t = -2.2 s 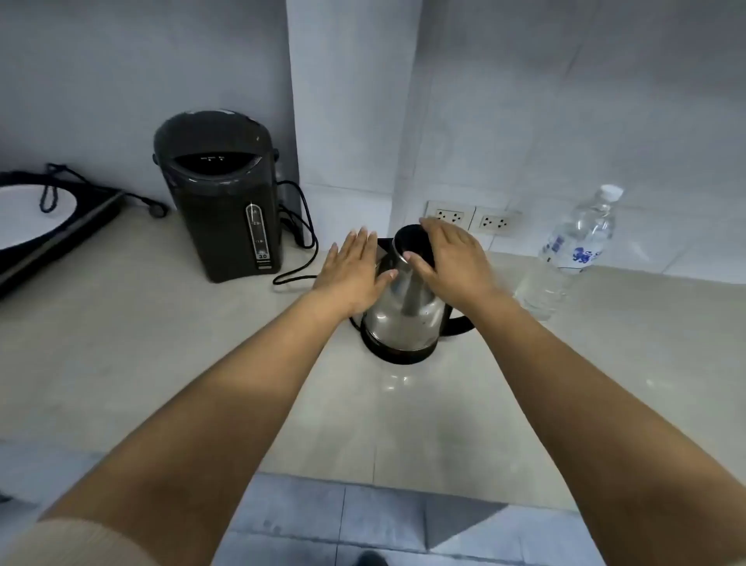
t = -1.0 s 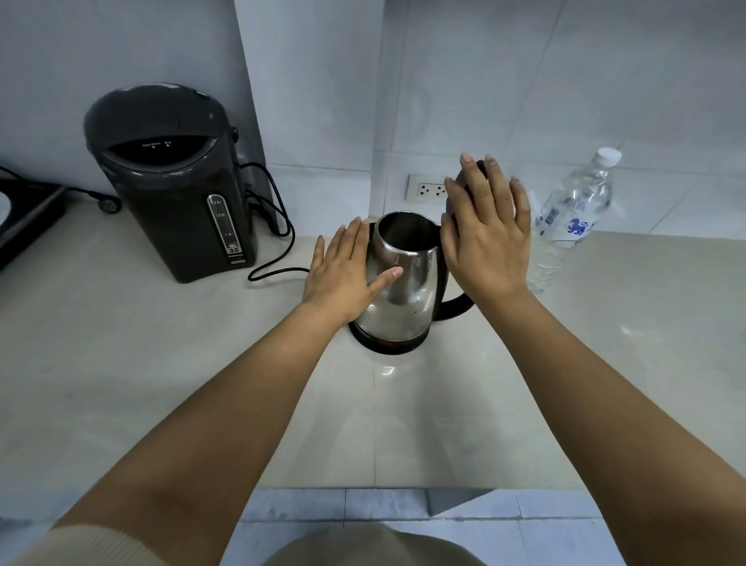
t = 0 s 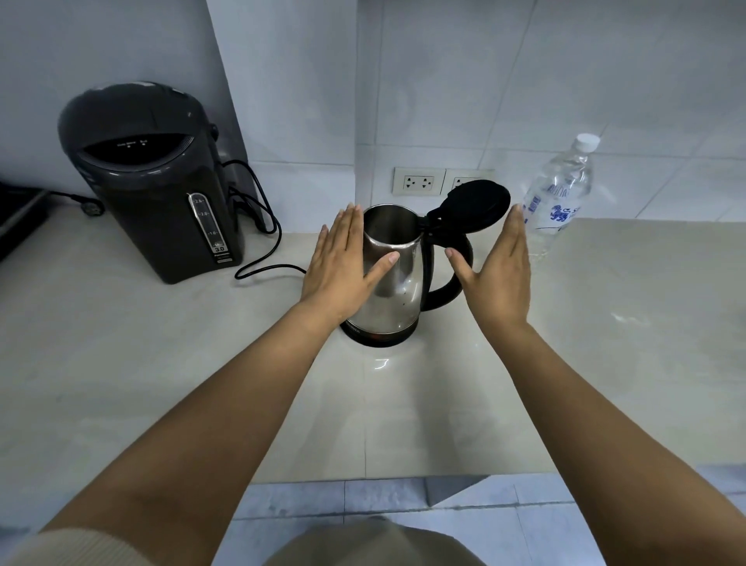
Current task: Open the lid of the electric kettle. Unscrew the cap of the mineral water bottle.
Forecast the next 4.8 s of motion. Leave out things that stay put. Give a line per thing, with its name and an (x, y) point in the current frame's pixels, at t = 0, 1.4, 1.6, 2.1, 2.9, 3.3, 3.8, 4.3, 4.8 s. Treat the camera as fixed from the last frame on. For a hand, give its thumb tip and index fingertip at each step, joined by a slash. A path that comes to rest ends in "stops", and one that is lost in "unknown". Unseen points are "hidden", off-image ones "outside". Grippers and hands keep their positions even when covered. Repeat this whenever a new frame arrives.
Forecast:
stainless steel electric kettle with black hinged lid: (388, 280) (331, 326) (308, 364) (288, 367) (271, 353) stops
clear plastic water bottle: (555, 205) (555, 205) (555, 205) (555, 205) (555, 205) (555, 205) (555, 205) (555, 205) (545, 218)
left hand: (391, 251)/(354, 204) (312, 317)/(261, 271) (279, 373)/(227, 321) (258, 388)/(204, 336) (259, 362)/(195, 318) (255, 360)/(190, 319) (375, 385)/(338, 328) (499, 314)/(469, 270) (559, 221)/(518, 187)
right hand: (453, 247)/(516, 210) (407, 289)/(409, 274) (384, 321)/(385, 305) (358, 321)/(355, 306) (340, 342)/(351, 289) (343, 347)/(351, 295) (434, 358)/(443, 312) (566, 277)/(591, 245) (580, 153)/(598, 133)

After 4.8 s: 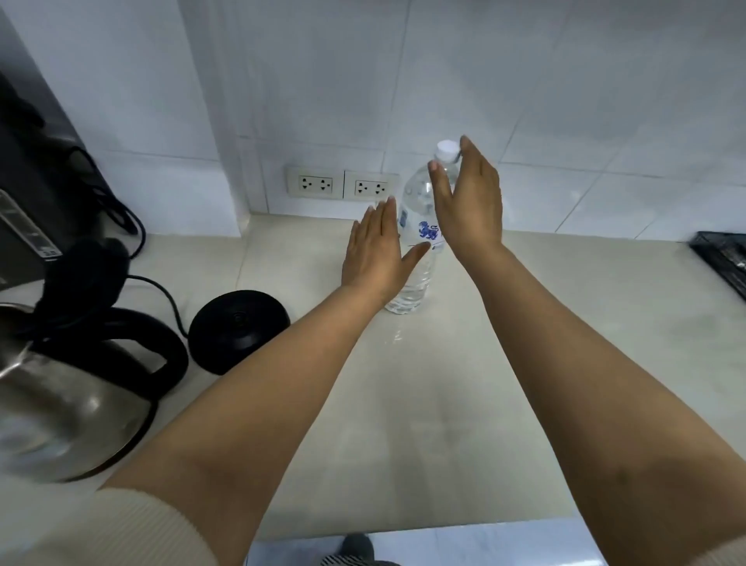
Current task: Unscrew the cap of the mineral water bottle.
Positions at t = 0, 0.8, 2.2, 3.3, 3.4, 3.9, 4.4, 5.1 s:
clear plastic water bottle: (421, 233) (380, 287) (226, 399) (233, 382) stops
white bottle cap: (448, 149) (391, 208) (125, 324) (123, 319) (112, 326) (108, 338) (269, 300) (311, 417)
left hand: (424, 239)/(386, 197) (383, 290)/(336, 232) (238, 380)/(155, 299) (239, 398)/(194, 290) (236, 396)/(192, 286) (242, 386)/(190, 286) (240, 391)/(184, 293) (233, 392)/(164, 304)
right hand: (436, 162)/(463, 140) (375, 218)/(399, 215) (110, 298)/(177, 299) (73, 322)/(174, 267) (85, 314)/(179, 279) (78, 320)/(178, 282) (275, 286)/(278, 253) (325, 422)/(318, 398)

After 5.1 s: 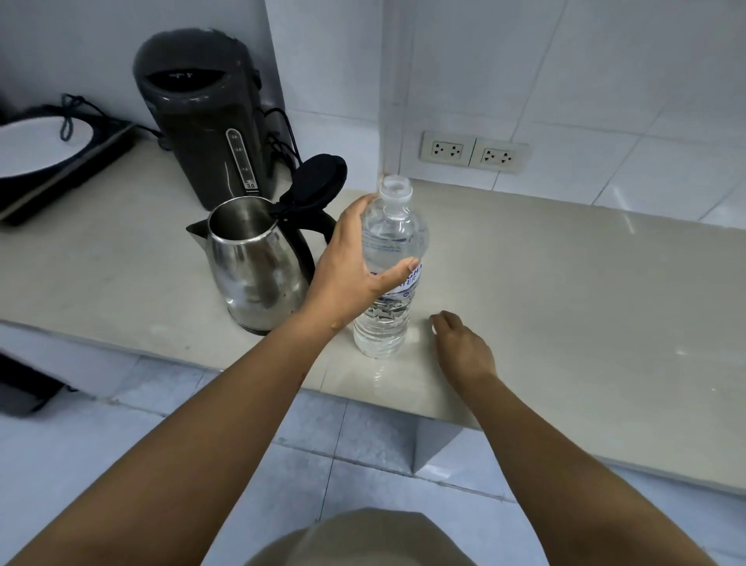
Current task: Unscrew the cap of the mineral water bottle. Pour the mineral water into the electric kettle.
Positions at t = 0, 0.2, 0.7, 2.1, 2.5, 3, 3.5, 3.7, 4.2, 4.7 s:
clear plastic water bottle: (389, 274) (389, 274) (388, 276) (344, 285) (228, 283) (141, 288) (142, 281) (143, 279) (145, 280) (140, 290)
left hand: (415, 260)/(372, 197) (414, 259)/(372, 196) (406, 277)/(359, 212) (391, 307)/(311, 254) (282, 305)/(190, 249) (192, 310)/(117, 248) (192, 303)/(124, 244) (188, 300)/(118, 237) (176, 299)/(117, 231) (163, 302)/(123, 224)
right hand: (443, 336)/(437, 319) (435, 338)/(433, 313) (445, 273)/(460, 241) (330, 176)/(335, 170) (186, 148)/(201, 156) (110, 167)/(123, 177) (93, 160)/(113, 166) (107, 158)/(124, 172) (247, 198)/(275, 152) (279, 199)/(292, 160)

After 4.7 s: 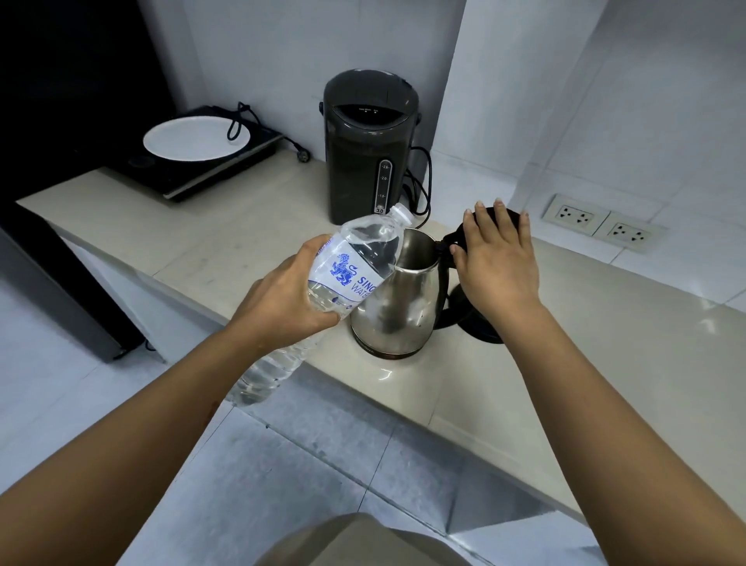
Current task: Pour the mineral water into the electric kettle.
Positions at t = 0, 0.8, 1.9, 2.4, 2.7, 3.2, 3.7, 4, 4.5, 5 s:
clear plastic water bottle: (326, 296) (315, 296) (311, 296) (309, 296) (308, 292) (306, 289) (303, 287) stops
left hand: (341, 312)/(330, 236) (318, 309)/(325, 233) (315, 306)/(327, 230) (314, 308)/(326, 230) (315, 306)/(327, 230) (313, 305)/(327, 227) (312, 303)/(328, 224) (310, 302)/(327, 225) (313, 301)/(330, 224) (317, 298)/(332, 220)

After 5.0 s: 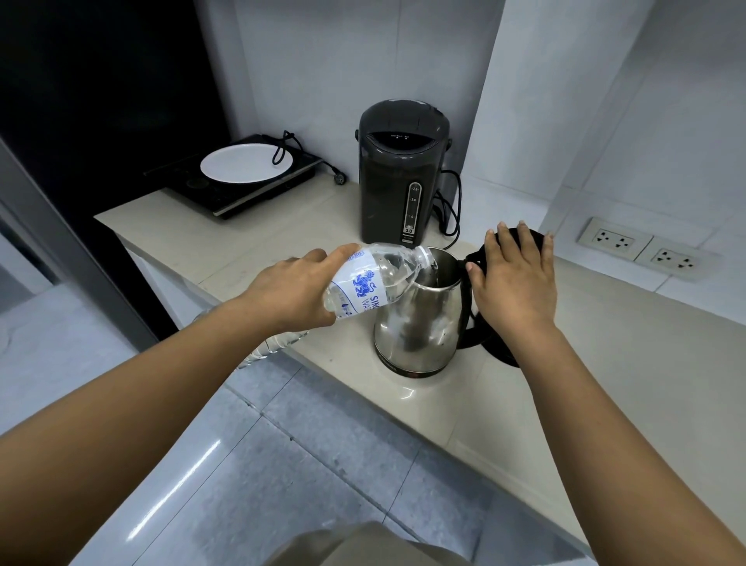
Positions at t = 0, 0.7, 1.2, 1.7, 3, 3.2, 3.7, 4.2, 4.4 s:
clear plastic water bottle: (329, 294) (327, 290) (324, 287) (327, 286) (329, 280) stops
left hand: (339, 309)/(357, 236) (337, 307)/(355, 235) (333, 304)/(354, 232) (335, 303)/(356, 233) (336, 295)/(361, 226) stops

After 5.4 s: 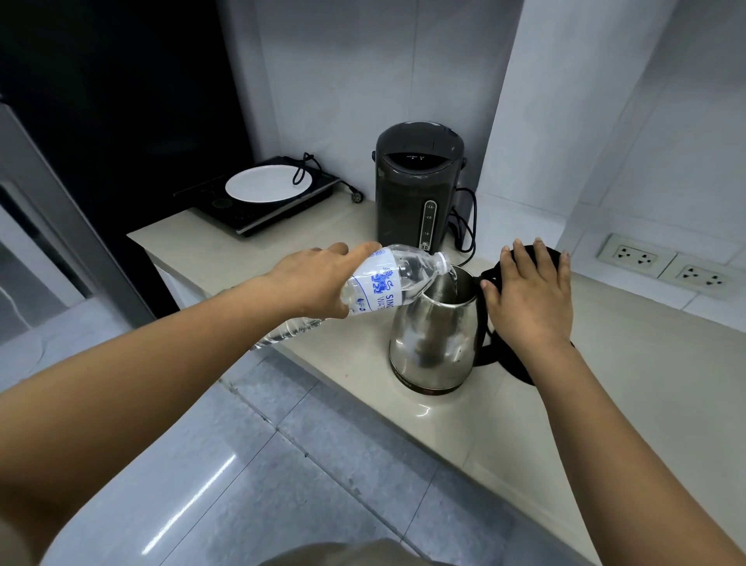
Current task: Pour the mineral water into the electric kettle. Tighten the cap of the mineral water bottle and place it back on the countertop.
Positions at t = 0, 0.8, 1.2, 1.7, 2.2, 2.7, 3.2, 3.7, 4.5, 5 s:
clear plastic water bottle: (346, 287) (341, 285) (341, 284) (354, 291) (394, 315) (471, 324) (566, 361) (578, 367) (573, 376) (571, 378)
white bottle cap: hidden hidden hidden hidden hidden (603, 454) (603, 454) (606, 454) (670, 315) (650, 299)
left hand: (350, 301)/(378, 237) (346, 299)/(376, 237) (344, 297)/(375, 235) (361, 305)/(380, 233) (413, 337)/(394, 255) (500, 349)/(459, 263) (596, 398)/(549, 303) (610, 407)/(549, 317) (624, 378)/(579, 286) (627, 378)/(593, 295)
right hand: (487, 278)/(511, 247) (488, 279)/(512, 248) (486, 278)/(512, 246) (487, 277)/(511, 246) (501, 273)/(513, 246) (557, 286)/(571, 253) (603, 424)/(630, 397) (612, 468)/(608, 451) (650, 315)/(647, 306) (634, 299)/(627, 270)

